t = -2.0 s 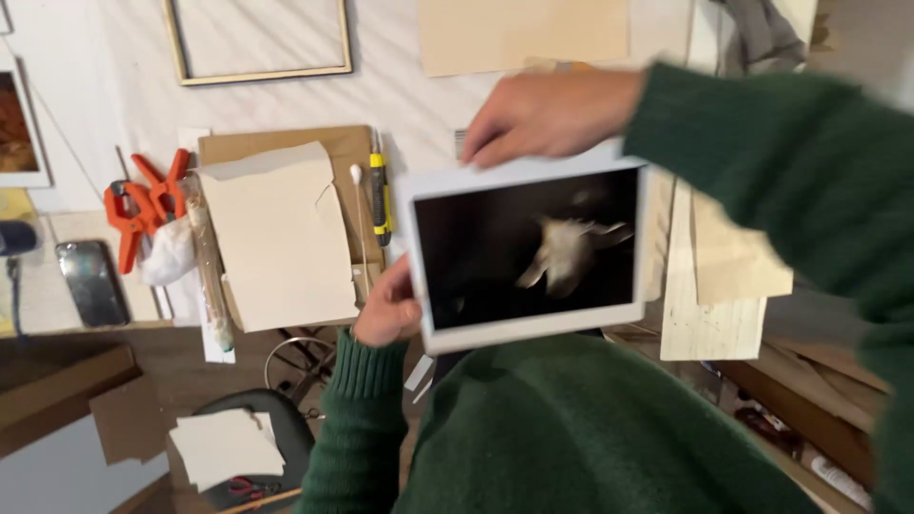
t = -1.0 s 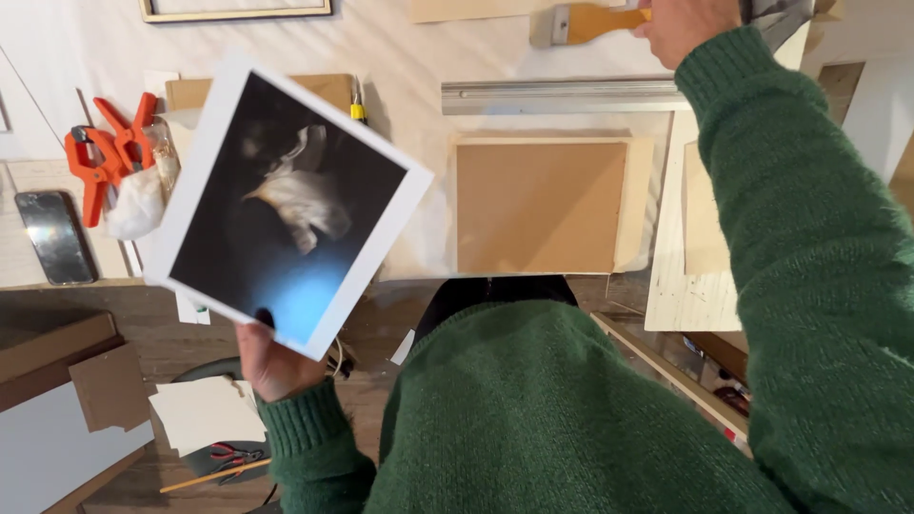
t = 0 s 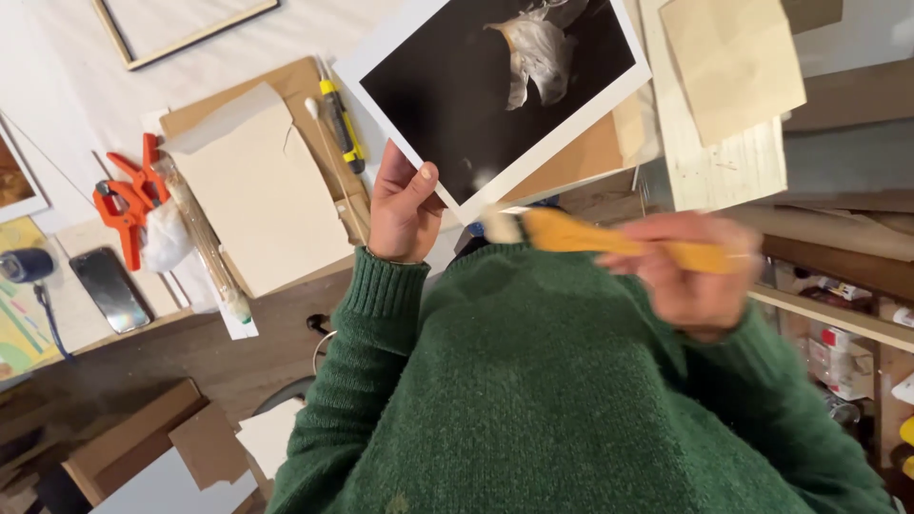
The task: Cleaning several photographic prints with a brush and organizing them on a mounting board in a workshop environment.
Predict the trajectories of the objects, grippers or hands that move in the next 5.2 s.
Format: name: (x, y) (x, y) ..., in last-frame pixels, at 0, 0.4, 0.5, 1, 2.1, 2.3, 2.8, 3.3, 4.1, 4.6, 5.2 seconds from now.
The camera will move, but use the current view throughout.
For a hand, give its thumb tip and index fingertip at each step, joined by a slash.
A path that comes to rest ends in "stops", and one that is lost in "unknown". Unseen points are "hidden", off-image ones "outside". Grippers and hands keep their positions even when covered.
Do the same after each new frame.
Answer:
flower photo print with white border: (494, 86) (512, 88) (522, 92) (588, 80) (635, 84) (644, 95) (648, 103) (645, 111) (641, 103) (636, 104) (642, 93)
flat brush with yellow wooden handle: (607, 241) (819, 117) (899, 101) outside (751, 153) outside outside outside (789, 140) (799, 120) (737, 164)
left hand: (432, 168)/(418, 119) (445, 184)/(431, 128) (453, 184)/(438, 126) (513, 194)/(501, 134) (562, 206)/(549, 151) (568, 210)/(554, 154) (574, 218)/(563, 163) (573, 221)/(560, 165) (571, 214)/(559, 163) stops
right hand: (641, 247)/(638, 224) (869, 160)/(859, 142) outside outside (872, 155)/(885, 134) outside outside outside (912, 125)/(890, 119) (890, 108)/(853, 117) (853, 152)/(831, 135)

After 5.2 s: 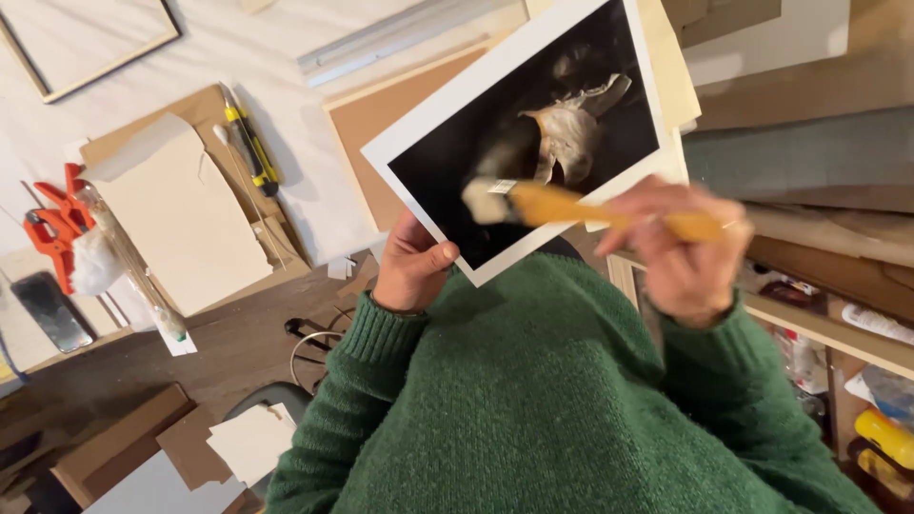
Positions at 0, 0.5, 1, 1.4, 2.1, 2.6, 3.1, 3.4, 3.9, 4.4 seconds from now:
flower photo print with white border: (524, 134) (518, 147) (524, 203) (527, 157) (475, 108) (462, 126) (481, 139) (480, 147) (505, 147) (521, 151)
flat brush with yellow wooden handle: (593, 213) (865, 50) (615, 114) (668, 95) (607, 168) (546, 292) (572, 252) (713, 180) (697, 144) (860, 88)
left hand: (453, 251)/(446, 198) (443, 251)/(438, 200) (389, 184)/(422, 152) (359, 106)/(414, 76) (417, 231)/(410, 198) (405, 249)/(399, 215) (421, 268)/(414, 238) (424, 269)/(420, 240) (435, 272)/(430, 241) (446, 272)/(444, 248)
right hand: (686, 208)/(666, 191) (860, 81)/(851, 55) (624, 80)/(591, 128) (643, 111)/(623, 134) (670, 158)/(653, 164) (598, 292)/(598, 279) (656, 255)/(647, 246) (798, 197)/(782, 192) (749, 172)/(732, 169) (909, 137)/(899, 110)

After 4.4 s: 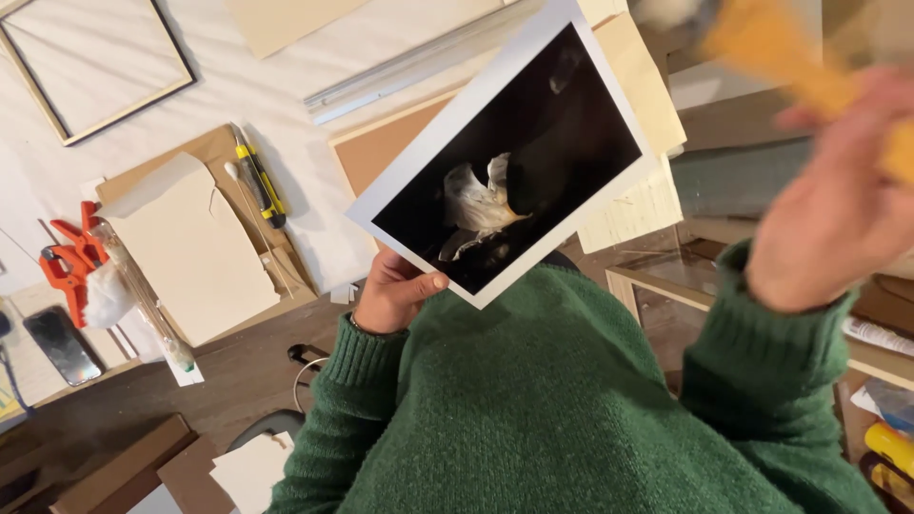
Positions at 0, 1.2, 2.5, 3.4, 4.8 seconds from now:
flower photo print with white border: (507, 160) (488, 142) (466, 133) (451, 188) (421, 161)
flat brush with yellow wooden handle: (807, 79) (784, 140) (712, 153) (569, 148) (515, 168)
left hand: (442, 279)/(438, 256) (430, 258)/(423, 215) (417, 245)/(403, 202) (380, 234)/(370, 210) (389, 244)/(363, 219)
right hand: (857, 120)/(845, 96) (868, 158)/(856, 143) (698, 196)/(677, 203) (539, 161)/(537, 151) (497, 191)/(503, 146)

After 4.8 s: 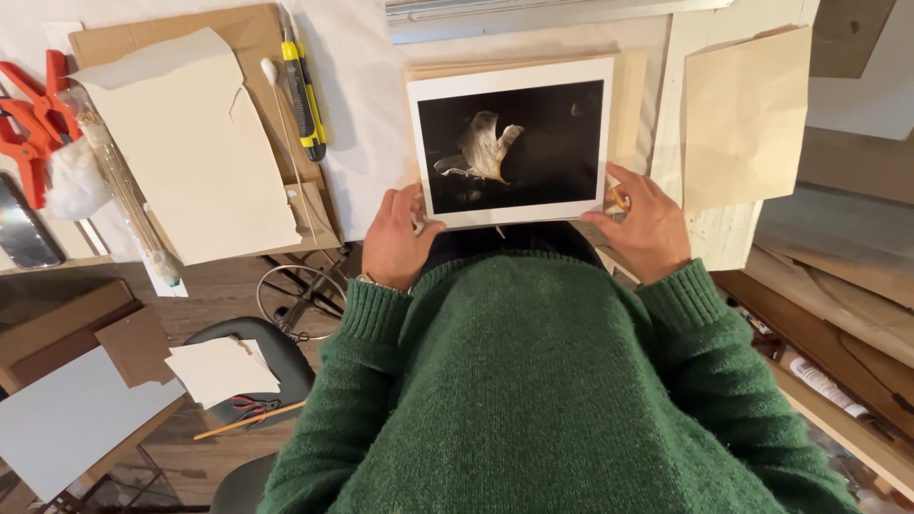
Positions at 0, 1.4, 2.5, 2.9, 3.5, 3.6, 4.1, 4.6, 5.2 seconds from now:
flat brush with yellow wooden handle: (614, 196) (612, 211) (608, 209) (607, 206) (750, 147) (739, 146) (661, 186) (612, 212) (617, 210)
left hand: (441, 224)/(418, 187) (439, 227)/(416, 190) (440, 228)/(419, 193) (440, 229)/(417, 193) (417, 226)/(403, 196) (423, 226)/(408, 202) (434, 234)/(416, 220) stops
right hand: (584, 212)/(610, 165) (585, 219)/(606, 182) (580, 216)/(604, 187) (582, 215)/(608, 184) (810, 161)/(771, 143) (757, 160)/(739, 133) (663, 181)/(660, 180) (585, 223)/(609, 196) (591, 219)/(611, 191)

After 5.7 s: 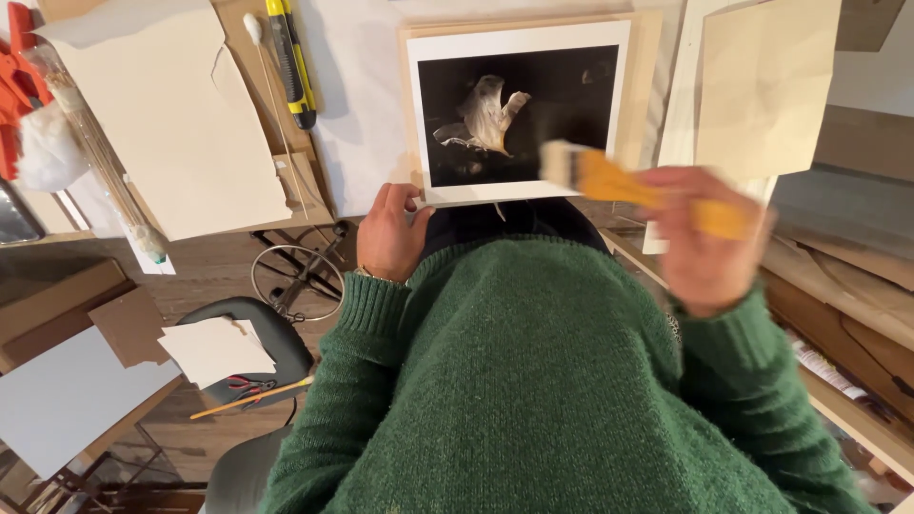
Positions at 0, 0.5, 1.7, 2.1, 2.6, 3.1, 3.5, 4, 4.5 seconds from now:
flat brush with yellow wooden handle: (646, 191) (871, 120) (625, 166) (632, 156) (571, 209) (558, 207) (560, 188) (648, 141) hidden
left hand: (429, 209)/(413, 196) (409, 209)/(399, 205) (407, 214)/(400, 215) (408, 214)/(401, 215) (421, 207)/(411, 203) (415, 204)/(407, 200) stops
right hand: (669, 193)/(643, 187) (850, 125)/(834, 120) (651, 153)/(634, 148) (650, 154)/(634, 148) (591, 190)/(581, 187) (598, 215)/(587, 204) (595, 195)/(585, 184) (679, 138)/(665, 132) (722, 164)/(711, 156)

